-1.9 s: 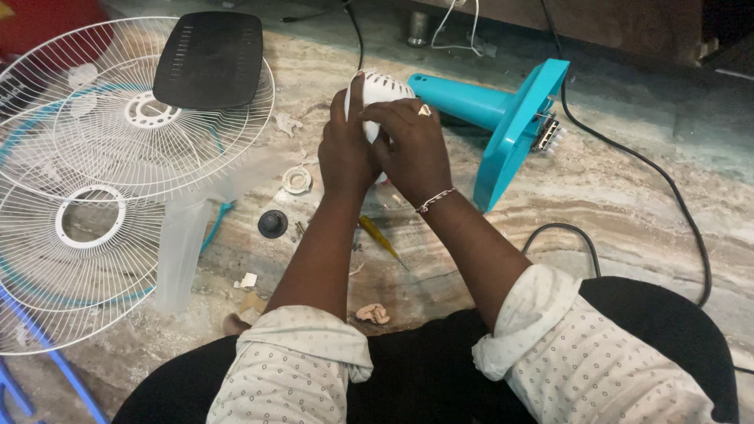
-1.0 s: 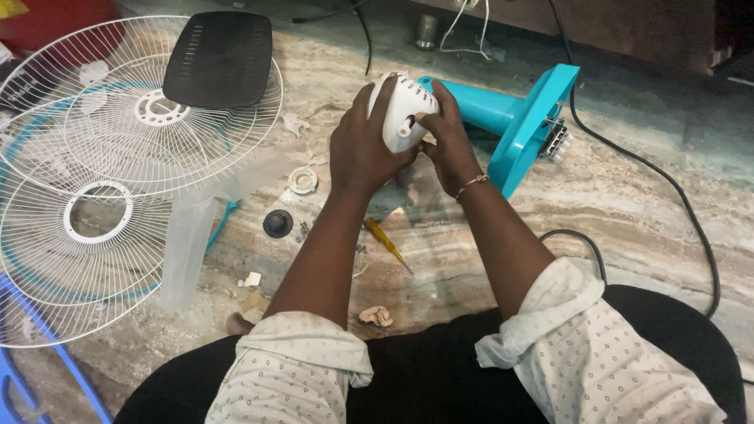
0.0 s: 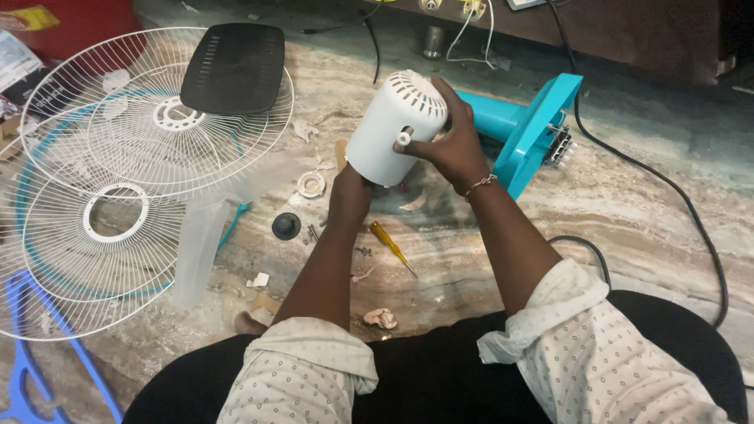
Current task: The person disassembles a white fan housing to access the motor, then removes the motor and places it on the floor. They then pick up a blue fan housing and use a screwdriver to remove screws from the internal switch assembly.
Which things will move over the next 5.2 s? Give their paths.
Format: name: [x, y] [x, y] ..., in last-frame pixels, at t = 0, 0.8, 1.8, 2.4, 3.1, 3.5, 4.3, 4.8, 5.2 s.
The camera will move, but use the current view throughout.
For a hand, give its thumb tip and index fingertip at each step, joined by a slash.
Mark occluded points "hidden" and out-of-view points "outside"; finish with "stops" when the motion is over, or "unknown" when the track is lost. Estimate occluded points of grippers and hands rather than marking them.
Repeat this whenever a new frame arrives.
white vented motor housing: [394, 130] [400, 120] [406, 120] [422, 99] [366, 211] [401, 254] stops
grey metal fan motor: hidden hidden hidden [347, 122] [366, 123] [385, 134] [399, 149] [386, 125] [384, 122]
small white oscillation knob: [404, 139] [415, 133] hidden hidden [372, 99] [416, 132] [430, 187] [386, 181] [368, 164]
left hand: [371, 173]/[370, 159] [370, 168]/[367, 157] [374, 162]/[370, 146] [334, 129]/[343, 147] [356, 133]/[356, 137] [379, 153]/[366, 139] [387, 176]/[383, 125] [360, 148]/[357, 96] [377, 172]/[368, 161]
right hand: [398, 154]/[436, 77] [409, 149]/[438, 75] [422, 139]/[449, 82] [471, 89]/[454, 74] [384, 177]/[389, 172] [437, 128]/[426, 142] [428, 128]/[410, 160] [410, 127]/[395, 137] [408, 124]/[396, 128]

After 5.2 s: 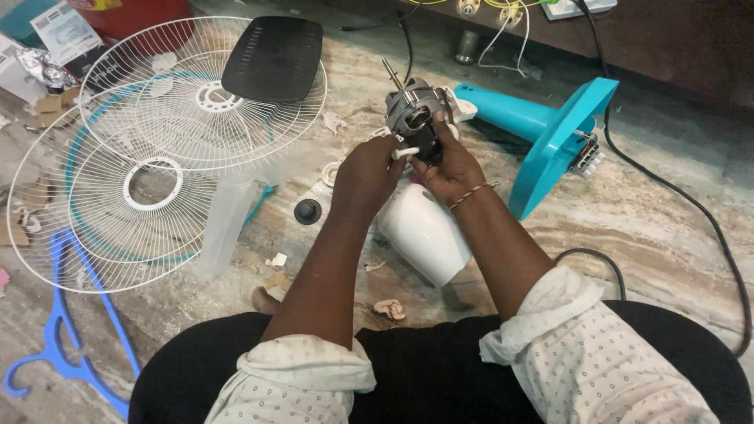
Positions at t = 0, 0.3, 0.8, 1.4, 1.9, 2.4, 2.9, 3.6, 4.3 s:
grey metal fan motor: [417, 115] [412, 114] [411, 129] [416, 125] [412, 123] [413, 123] [409, 122] stops
small white oscillation knob: [399, 153] [398, 152] [402, 151] [405, 145] [408, 142] [400, 144] stops
left hand: [407, 161]/[399, 150] [392, 141]/[387, 159] [393, 140]/[390, 156] [395, 132]/[393, 149] [400, 132]/[399, 141] [409, 146]/[396, 135] [393, 134]/[384, 147] [396, 123]/[392, 149] [395, 129]/[393, 153]
right hand: [440, 118]/[427, 122] [432, 117]/[421, 123] [432, 120]/[422, 131] [415, 151]/[433, 139] [415, 151]/[433, 103] [421, 151]/[433, 111] stops

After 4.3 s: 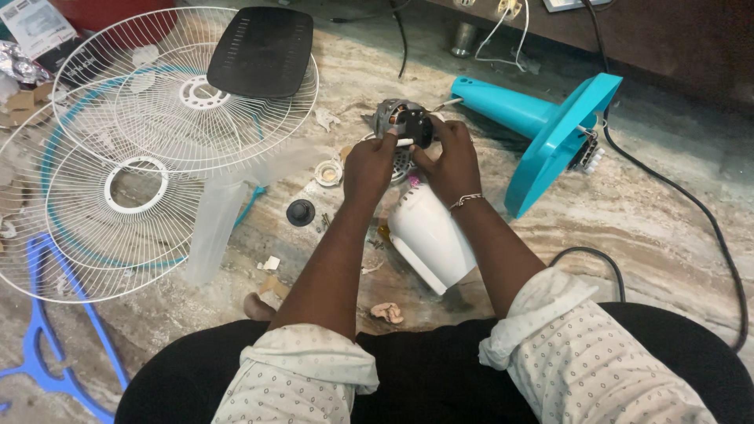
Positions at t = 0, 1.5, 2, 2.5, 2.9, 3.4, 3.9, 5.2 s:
grey metal fan motor: [403, 122] [414, 120] [415, 118] [417, 119] [417, 120] [409, 120] [415, 118] [424, 112]
small white oscillation knob: [401, 143] [400, 140] [400, 139] [401, 139] [399, 139] [400, 138] [407, 135] [427, 128]
left hand: [393, 131]/[391, 155] [394, 141]/[388, 133] [387, 124]/[389, 149] [397, 143]/[397, 131] [393, 149]/[399, 129] [396, 133]/[389, 133] [402, 125]/[394, 132] [421, 137]/[419, 122]
right hand: [414, 152]/[428, 114] [420, 148]/[437, 112] [420, 150]/[436, 111] [422, 148]/[443, 113] [423, 150]/[442, 119] [415, 152]/[440, 111] [421, 153]/[415, 121] [443, 138]/[432, 112]

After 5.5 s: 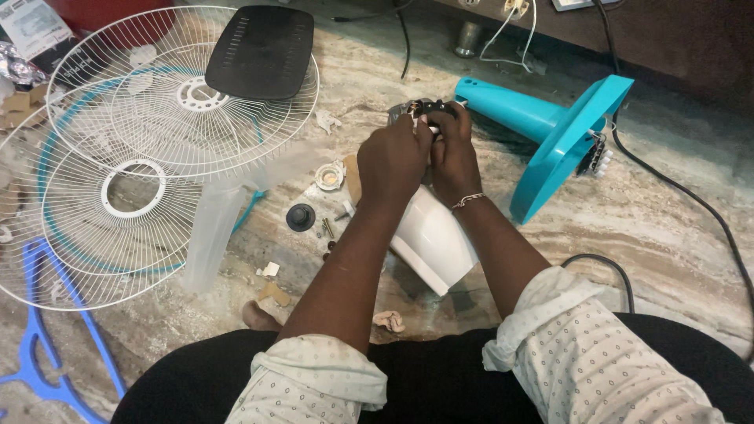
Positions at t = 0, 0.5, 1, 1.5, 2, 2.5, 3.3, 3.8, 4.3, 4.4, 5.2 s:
small white oscillation knob: [430, 130] [426, 131] [424, 131] [427, 132] [415, 142] [411, 138] [406, 140] [411, 139] [411, 139] [407, 139] [417, 138]
left hand: [425, 120]/[411, 135] [416, 116]/[416, 145] [418, 134]/[422, 119] [424, 132]/[412, 130] [422, 157]/[415, 132] [409, 142]/[399, 136] [415, 148]/[403, 131] [406, 134]/[390, 141] [415, 141]/[407, 133] [414, 147]/[409, 129] [409, 138]/[400, 130]
right hand: [437, 138]/[428, 113] [440, 143]/[428, 116] [441, 142]/[428, 115] [441, 142]/[429, 114] [436, 146]/[446, 95] [427, 144]/[436, 104] stops

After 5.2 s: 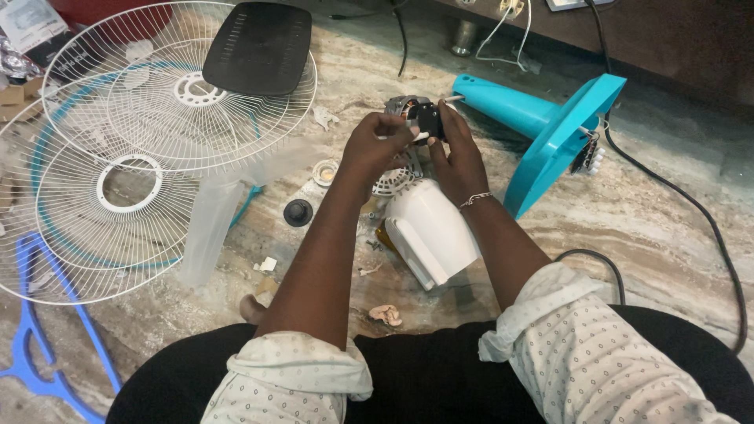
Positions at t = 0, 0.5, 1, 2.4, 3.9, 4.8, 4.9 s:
small white oscillation knob: [416, 135] [407, 142] [412, 139] [406, 141] [409, 137] [400, 140] [392, 138]
left hand: [408, 135]/[400, 127] [399, 124]/[393, 139] [421, 139]/[406, 129] [416, 145]/[405, 120] [414, 147]/[411, 128] [405, 146]/[398, 135] [397, 147]/[391, 138]

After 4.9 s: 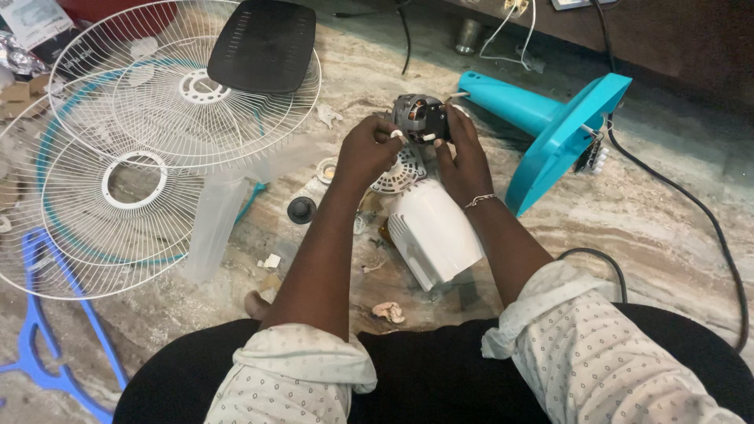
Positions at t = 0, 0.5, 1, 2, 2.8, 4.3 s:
grey metal fan motor: [421, 118] [421, 127] [419, 131] [427, 113] [427, 113] [396, 89]
small white oscillation knob: [396, 134] [361, 149] [351, 178] hidden hidden hidden
left hand: [401, 143]/[395, 135] [368, 154]/[359, 148] [357, 182]/[349, 170] [411, 94]/[433, 126] [422, 130]/[419, 130] [383, 122]/[370, 104]
right hand: [437, 143]/[446, 103] [440, 153]/[443, 113] [438, 164]/[442, 121] [508, 98]/[475, 63] [451, 113]/[447, 71] [414, 148]/[422, 116]

